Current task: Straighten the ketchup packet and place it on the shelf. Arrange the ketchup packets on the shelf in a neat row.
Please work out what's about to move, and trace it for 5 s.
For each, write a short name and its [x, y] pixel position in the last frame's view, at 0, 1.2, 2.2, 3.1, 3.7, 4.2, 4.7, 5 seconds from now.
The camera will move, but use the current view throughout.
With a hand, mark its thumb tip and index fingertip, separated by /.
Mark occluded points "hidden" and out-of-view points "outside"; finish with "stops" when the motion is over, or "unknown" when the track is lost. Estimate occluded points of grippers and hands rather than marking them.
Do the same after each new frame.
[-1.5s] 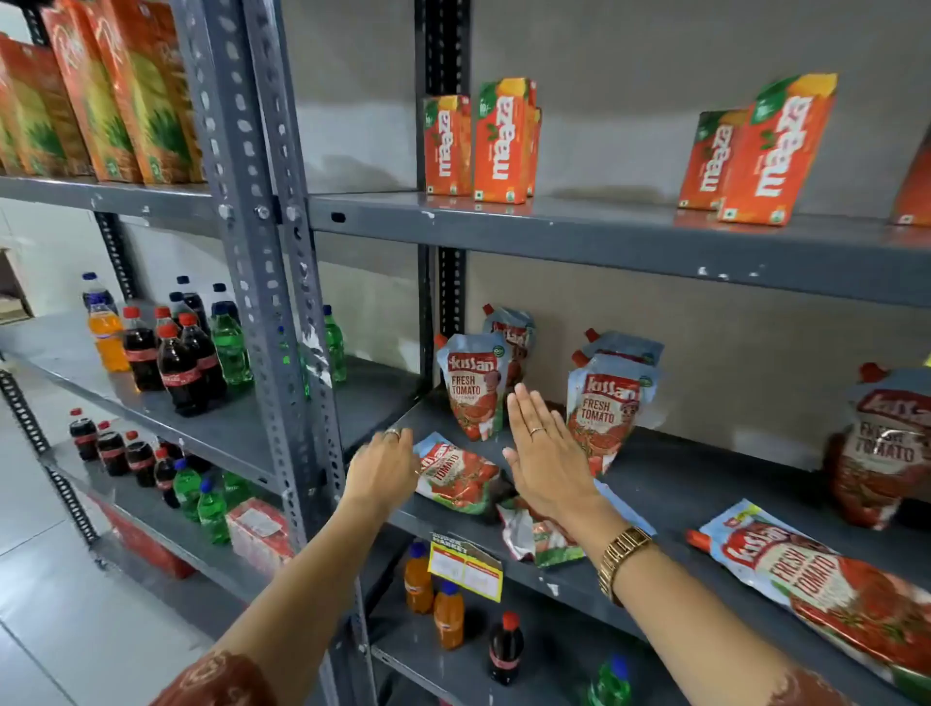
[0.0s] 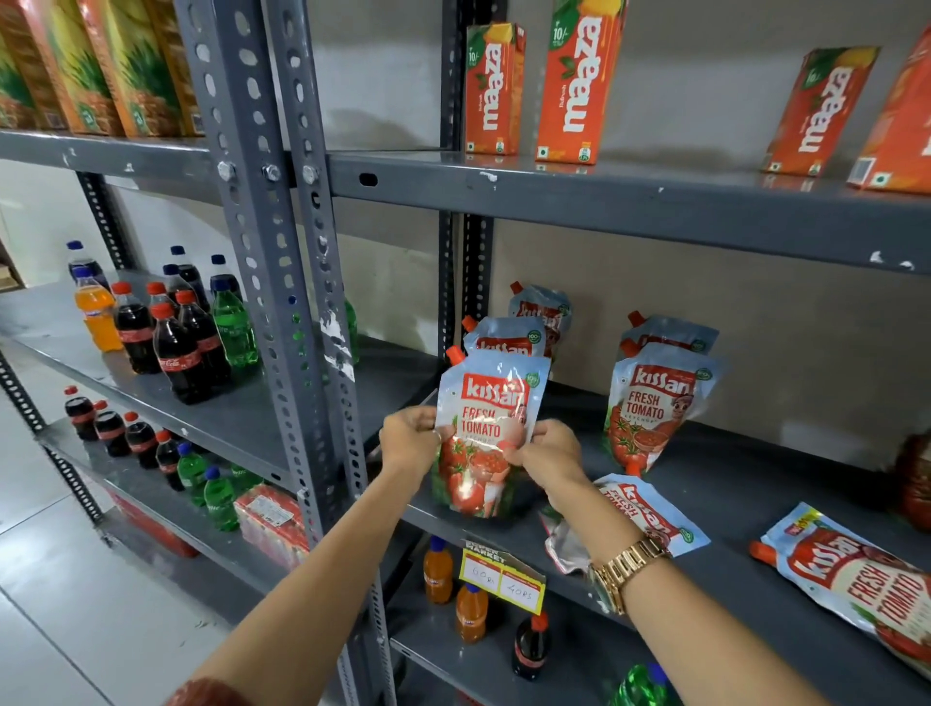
small Kissan ketchup pouch: [634, 521] [629, 533] [675, 558] [699, 501] stops
large Kissan ketchup pouch: [858, 585] [858, 585] [858, 585] [858, 585] [823, 583] [823, 599] [829, 613] [845, 617]
left hand: [450, 431]/[447, 423] [563, 490]/[555, 522] [625, 551]/[612, 547] [662, 559]/[629, 558] [847, 627]/[814, 621] [885, 630]/[848, 624] [909, 660]/[904, 654] [912, 668]/[896, 629]
right hand: [508, 451]/[520, 439] [640, 543]/[642, 525] [676, 577]/[686, 563] [771, 561]/[765, 542] outside outside outside outside

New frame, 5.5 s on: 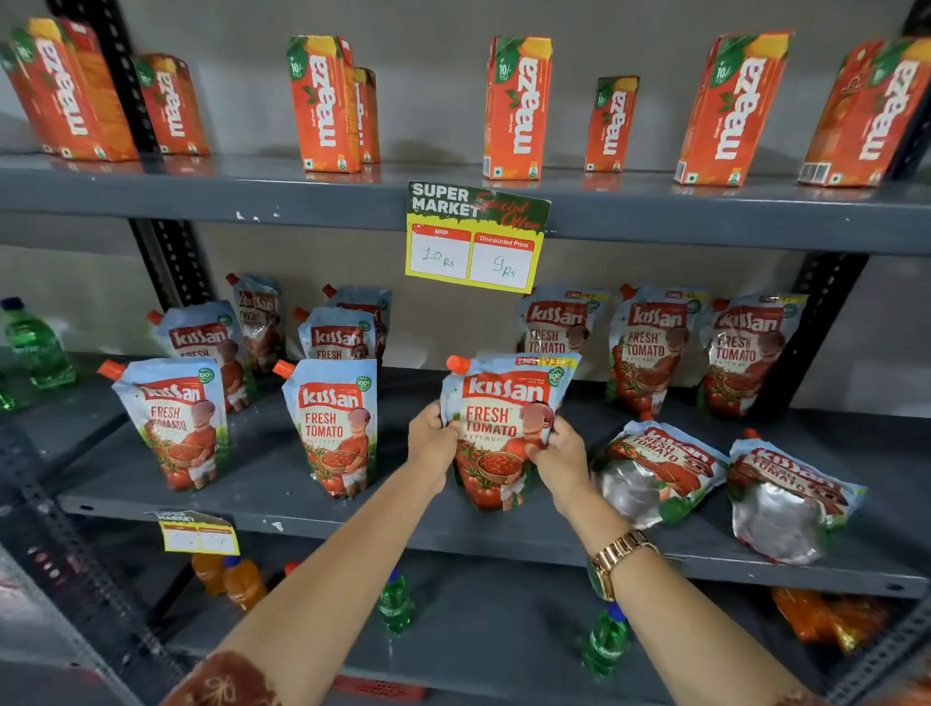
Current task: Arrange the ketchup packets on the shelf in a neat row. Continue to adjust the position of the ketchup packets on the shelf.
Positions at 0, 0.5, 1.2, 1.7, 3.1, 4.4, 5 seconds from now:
large Kissan ketchup pouch: [658, 472] [658, 472] [648, 473] [648, 471] [642, 439] stops
large Kissan ketchup pouch: [788, 498] [788, 498] [788, 498] [788, 498] [788, 498] [778, 500] [774, 511]
left hand: [457, 428]/[462, 410] [466, 441]/[456, 450] [594, 443]/[589, 453] [631, 465]/[614, 465] [608, 444]/[597, 422] [751, 476]/[758, 481] [761, 495]/[743, 491]
right hand: [525, 453]/[523, 422] [593, 474]/[583, 450] [671, 493]/[682, 499] [660, 482]/[662, 480] [708, 462]/[707, 446] [818, 492]/[822, 495] [797, 478]/[792, 488]

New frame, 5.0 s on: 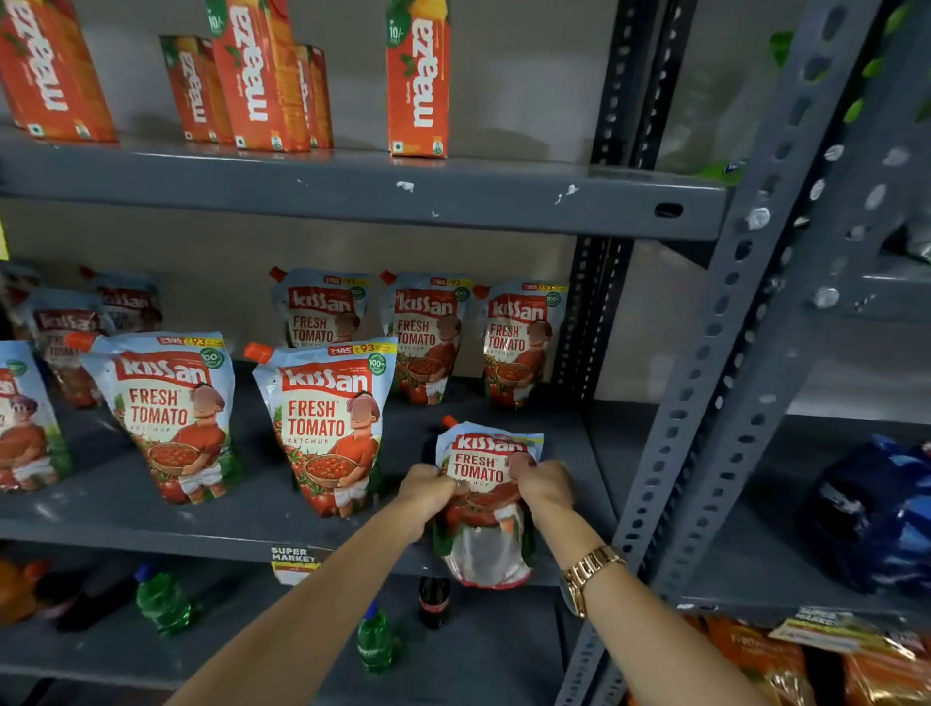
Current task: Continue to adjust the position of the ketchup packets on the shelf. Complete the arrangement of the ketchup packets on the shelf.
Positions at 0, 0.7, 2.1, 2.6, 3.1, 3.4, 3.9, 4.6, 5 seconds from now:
large Kissan ketchup pouch: [167, 415] [167, 415] [167, 415] [167, 415] [167, 415] [167, 415] [183, 411] [213, 417] [221, 416]
large Kissan ketchup pouch: [329, 424] [329, 424] [337, 423] [369, 423] [391, 428] [378, 420] [381, 430] stops
large Kissan ketchup pouch: [486, 499] [548, 429] [547, 438] stops
left hand: [467, 484]/[463, 480] [513, 462]/[506, 439] [316, 455]/[282, 440] [343, 463]/[336, 448] [358, 468]/[357, 451] [247, 446]/[254, 443] [161, 447]/[130, 437] [193, 457]/[195, 448] [202, 463]/[201, 448]
right hand: [517, 466]/[519, 477] [566, 457]/[568, 454] [379, 471]/[391, 462] [374, 473]/[386, 471] [388, 481]/[416, 471] [330, 485]/[348, 485] [209, 471]/[259, 440] [229, 455]/[258, 462] [245, 462]/[265, 465]

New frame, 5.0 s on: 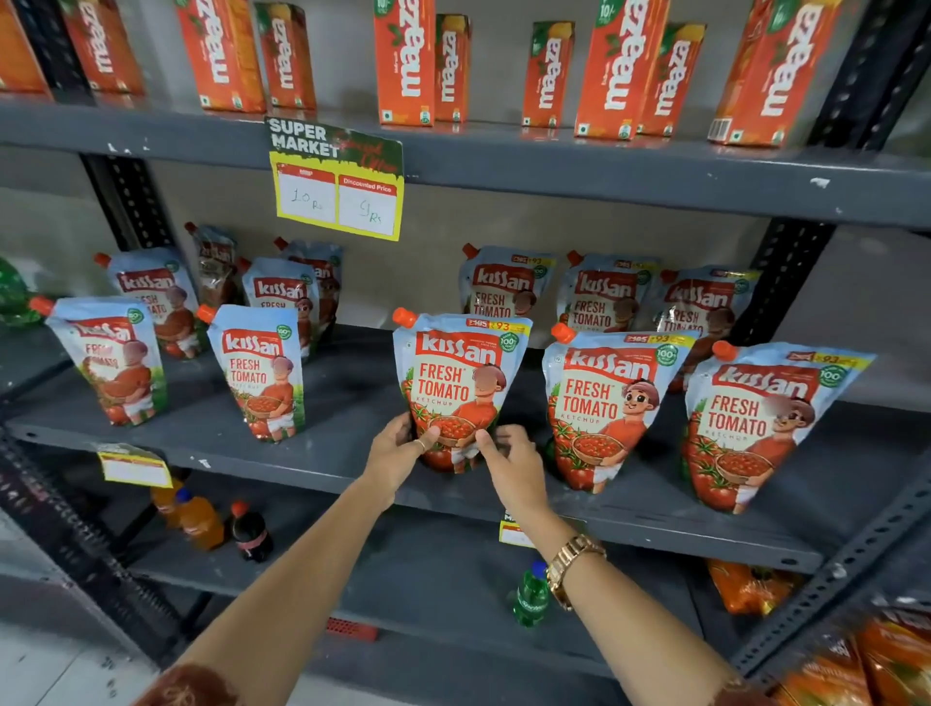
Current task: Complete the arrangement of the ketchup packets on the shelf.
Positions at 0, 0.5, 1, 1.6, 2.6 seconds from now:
small Kissan ketchup pouch: [111, 360] [111, 360] [111, 360] [111, 360] [131, 365]
left hand: [436, 428]/[420, 415] [284, 423]/[276, 417] [259, 418]/[241, 391] [222, 415]/[212, 386] [101, 391]/[75, 378]
right hand: [482, 431]/[488, 435] [392, 446]/[394, 438] [287, 434]/[311, 403] [253, 428]/[272, 406] [143, 414]/[177, 379]

